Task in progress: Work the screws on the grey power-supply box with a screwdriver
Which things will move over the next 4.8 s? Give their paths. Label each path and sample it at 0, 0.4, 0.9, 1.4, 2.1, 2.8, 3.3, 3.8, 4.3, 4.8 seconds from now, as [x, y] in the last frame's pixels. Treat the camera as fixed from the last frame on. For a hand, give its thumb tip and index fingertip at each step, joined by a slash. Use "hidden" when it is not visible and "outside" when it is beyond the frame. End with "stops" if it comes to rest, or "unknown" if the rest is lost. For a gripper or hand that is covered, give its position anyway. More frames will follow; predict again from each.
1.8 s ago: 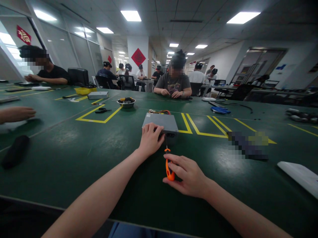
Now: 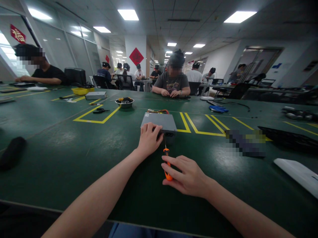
orange and black screwdriver: [166, 156] [167, 156] [168, 157] [170, 157] [182, 155] [187, 153] [186, 153] [185, 155] [182, 156] [183, 154]
right hand: [166, 182]/[163, 168] [167, 181]/[163, 166] [167, 182]/[166, 167] [172, 169]/[167, 162] [182, 163]/[178, 158] [189, 168]/[184, 162] [182, 166]/[185, 164] [185, 165]/[185, 166] [179, 173]/[179, 165] [183, 168]/[182, 167]

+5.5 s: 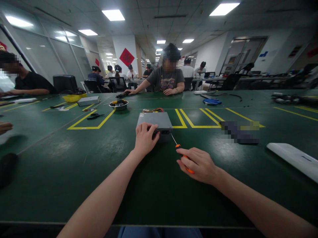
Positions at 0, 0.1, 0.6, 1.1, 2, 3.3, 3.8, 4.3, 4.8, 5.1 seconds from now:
right hand: [180, 163]/[179, 162] [180, 163]/[178, 162] [180, 163]/[180, 160] [179, 172]/[174, 162] [179, 165]/[175, 158] [181, 163]/[176, 157] [184, 152]/[183, 152] [184, 150]/[184, 153] [183, 153]/[182, 155] [179, 158]/[177, 152]

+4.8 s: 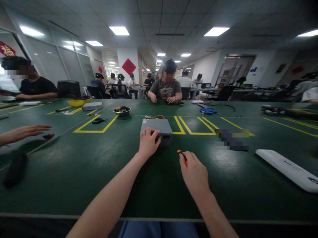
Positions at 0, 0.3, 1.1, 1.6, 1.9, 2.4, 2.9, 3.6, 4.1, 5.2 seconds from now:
orange and black screwdriver: [181, 154] [178, 155] [181, 152] [182, 153] [181, 153] [182, 152] [180, 153] [182, 153] [174, 153] [166, 152]
right hand: [183, 155]/[182, 158] [179, 160]/[178, 155] [182, 157]/[182, 155] [182, 157]/[184, 157] [182, 158]/[183, 158] [184, 158]/[183, 155] [182, 159]/[183, 158] [183, 158]/[182, 156] [176, 158]/[174, 158] [169, 164]/[162, 161]

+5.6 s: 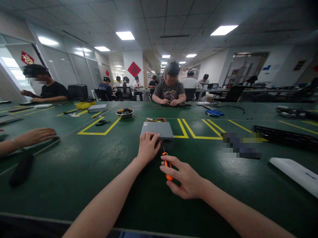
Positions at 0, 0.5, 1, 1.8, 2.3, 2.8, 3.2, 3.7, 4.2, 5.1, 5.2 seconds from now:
right hand: [169, 182]/[161, 170] [168, 180]/[161, 169] [173, 179]/[166, 166] [173, 178]/[170, 168] [170, 182]/[168, 171] [170, 183]/[167, 172] [169, 183]/[166, 173] [167, 186]/[165, 174] [166, 187]/[164, 174] [166, 188]/[163, 176] [167, 190]/[162, 175]

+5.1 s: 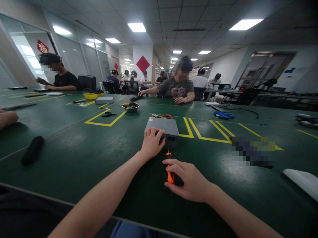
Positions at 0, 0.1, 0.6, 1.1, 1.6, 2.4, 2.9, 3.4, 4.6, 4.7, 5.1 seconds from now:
right hand: [168, 185]/[166, 173] [169, 187]/[164, 171] [169, 187]/[163, 172] [169, 186]/[160, 172] [170, 184]/[163, 170] [169, 186]/[166, 167] [169, 186]/[165, 166] [169, 185]/[165, 165] [168, 183]/[168, 171] stops

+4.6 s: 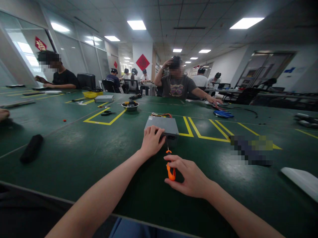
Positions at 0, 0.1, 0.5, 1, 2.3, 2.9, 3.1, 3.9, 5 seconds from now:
orange and black screwdriver: [169, 157] [169, 157] [169, 157] [171, 156] [171, 156] [172, 156] [175, 156] [181, 154] [174, 157]
right hand: [168, 181]/[168, 169] [169, 182]/[167, 167] [167, 182]/[169, 169] [169, 179]/[168, 162] [171, 181]/[169, 162] [171, 177]/[166, 162] [174, 175]/[170, 164] [181, 168]/[178, 162] [172, 183]/[170, 167]

